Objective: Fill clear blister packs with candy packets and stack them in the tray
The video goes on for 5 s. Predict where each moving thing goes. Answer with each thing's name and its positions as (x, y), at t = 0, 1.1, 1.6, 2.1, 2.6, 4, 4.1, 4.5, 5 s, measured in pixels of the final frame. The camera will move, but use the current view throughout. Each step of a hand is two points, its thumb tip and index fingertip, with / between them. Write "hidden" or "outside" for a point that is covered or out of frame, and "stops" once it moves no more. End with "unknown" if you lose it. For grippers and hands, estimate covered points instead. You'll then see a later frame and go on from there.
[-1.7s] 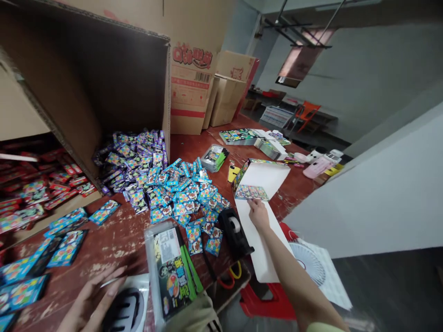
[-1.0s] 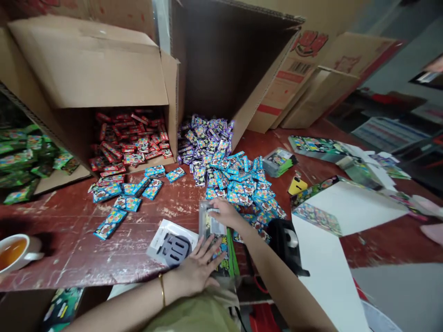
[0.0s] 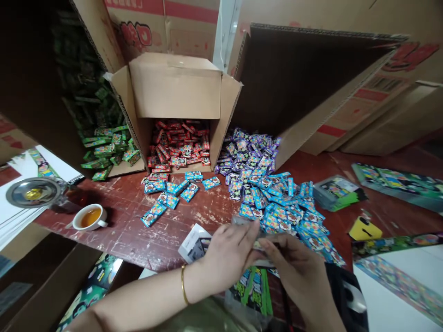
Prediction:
black and green printed candy pouch: (253, 266) (225, 295) outside outside (207, 284) (171, 249) (169, 250) (168, 253) (175, 257)
blue candy packet: (189, 192) (189, 192) (189, 192) (189, 192) (189, 192) (189, 192) (188, 194) (195, 189) (209, 203)
left hand: (260, 252)/(261, 222) (239, 269)/(241, 261) (237, 312)/(218, 316) (223, 298)/(213, 311) (219, 254)/(215, 252) (156, 216)/(162, 223) (154, 216)/(161, 224) (157, 215)/(164, 224) (172, 218)/(176, 229)
right hand: (264, 240)/(263, 244) (246, 267)/(240, 272) (267, 301)/(260, 311) (248, 296)/(243, 289) (230, 255)/(237, 259) (194, 201)/(188, 195) (190, 197)/(186, 189) (193, 192)/(191, 186) (213, 203)/(205, 190)

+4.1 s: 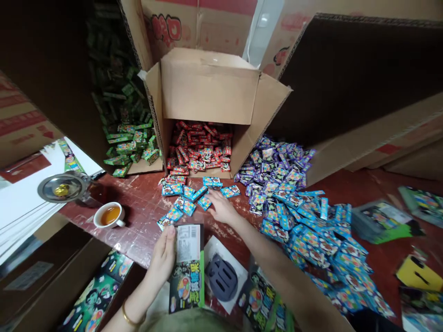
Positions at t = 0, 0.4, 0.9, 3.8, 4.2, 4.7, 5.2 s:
black and green printed candy pouch: (188, 267) (186, 269) (194, 278) hidden (188, 254) (193, 262) (193, 280)
blue candy packet: (206, 201) (215, 197) (234, 220) hidden hidden hidden hidden
purple candy packet: hidden hidden hidden hidden (285, 171) (254, 191) (209, 234)
left hand: (175, 227)/(180, 235) (177, 226)/(183, 235) (193, 233)/(195, 243) unknown
right hand: (209, 206)/(205, 197) (215, 203)/(211, 195) (244, 226)/(232, 206) unknown

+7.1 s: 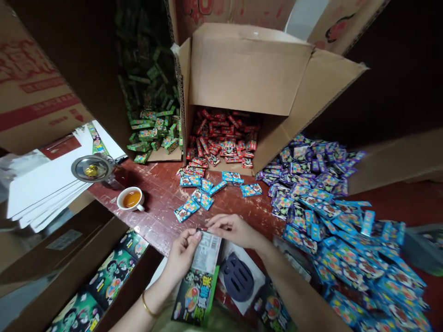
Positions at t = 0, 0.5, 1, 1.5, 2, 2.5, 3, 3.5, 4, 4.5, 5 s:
black and green printed candy pouch: (198, 279) (185, 269) (185, 272) (180, 257) (176, 244) (205, 277) (203, 284) (204, 279) (201, 288) (202, 287) (198, 283)
red candy packet: (206, 231) (194, 227) (195, 227) hidden hidden hidden hidden hidden hidden hidden hidden
green candy packet: hidden hidden hidden hidden (167, 158) (220, 222) (206, 236) hidden hidden hidden hidden
left hand: (200, 232)/(201, 237) (186, 227)/(185, 221) (193, 231)/(187, 226) (190, 226)/(184, 229) (182, 222)/(172, 220) (215, 236)/(201, 226) (210, 242)/(201, 232) (206, 241)/(197, 227) (196, 238)/(195, 237) (203, 234)/(201, 236) (199, 236)/(194, 233)
right hand: (211, 233)/(209, 232) (203, 239)/(207, 226) (205, 242)/(209, 228) (185, 207)/(189, 209) (173, 159)/(169, 156) (213, 214)/(216, 207) (217, 239)/(211, 232) (220, 246)/(222, 235) (203, 245)/(202, 242) (211, 240)/(209, 237) (220, 239)/(214, 233)

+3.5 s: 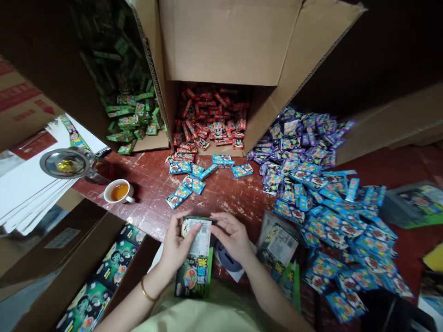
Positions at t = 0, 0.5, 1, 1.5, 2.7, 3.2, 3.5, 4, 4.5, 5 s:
black and green printed candy pouch: (195, 258) (191, 267) (193, 266) (189, 263) (189, 187) stops
white sticker sheet: (230, 260) (230, 260) (230, 260) (230, 260) (256, 257) (256, 248) (254, 249) (247, 243) (241, 226) (237, 221)
dark gray slotted plastic plate: (227, 257) (227, 257) (227, 257) (227, 257) hidden hidden hidden hidden (281, 242) (238, 236)
left hand: (197, 223)/(188, 211) (187, 222)/(186, 221) (193, 217)/(192, 219) (191, 219)/(186, 217) (232, 232)/(238, 224) (223, 215)/(209, 226) (221, 212)/(210, 222) (228, 219)/(217, 221) (228, 208)/(224, 209) (228, 205)/(223, 205)
right hand: (211, 227)/(213, 216) (193, 228)/(193, 225) (201, 222)/(200, 220) (211, 220)/(205, 215) (256, 238)/(258, 223) (261, 221)/(258, 231) (262, 219)/(261, 228) (260, 219)/(267, 236) (278, 239)/(286, 232) (238, 243)/(236, 226)

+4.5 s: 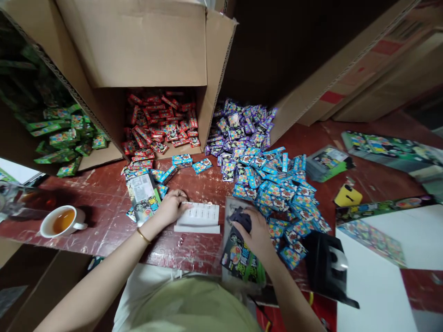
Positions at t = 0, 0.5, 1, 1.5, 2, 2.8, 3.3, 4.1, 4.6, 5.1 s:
black and green printed candy pouch: (144, 196) (144, 196) (144, 196) (144, 196) (141, 203) (141, 287) (142, 288) (144, 287) (143, 289) (166, 244)
white sticker sheet: (198, 218) (196, 214) (197, 216) (187, 218) stops
dark gray slotted plastic plate: (240, 220) (201, 227) (199, 224) stops
left hand: (191, 204)/(189, 206) (191, 202)/(188, 203) (188, 205)/(186, 204) (186, 203)/(186, 203) (148, 190)/(120, 183) (160, 239)/(154, 231) (151, 228)/(156, 227) (171, 240)/(161, 232) (170, 241)/(157, 230) (144, 258)/(150, 226)
right hand: (235, 219)/(242, 211) (200, 234)/(196, 219) (217, 201)/(215, 201) (212, 200)/(211, 187) (215, 200)/(221, 183) (167, 235)/(181, 200) (168, 226)/(186, 194) (162, 225)/(160, 200) (161, 234)/(160, 207) (185, 210)/(189, 187)

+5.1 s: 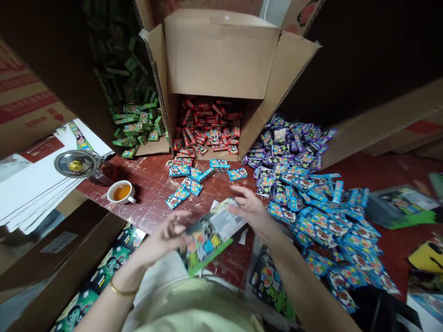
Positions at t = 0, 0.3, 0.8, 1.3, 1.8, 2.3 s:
black and green printed candy pouch: (212, 236) (192, 235) (199, 264) (201, 265) (204, 264) (204, 266)
left hand: (189, 242)/(192, 216) (181, 209)/(168, 193) (195, 228)/(194, 226) (199, 224)/(198, 222) (203, 219)/(203, 221) (213, 235)/(205, 228)
right hand: (226, 211)/(229, 191) (214, 243)/(223, 216) (215, 229)/(224, 217) (211, 225)/(222, 206) (219, 225)/(225, 211) (220, 223)/(222, 219)

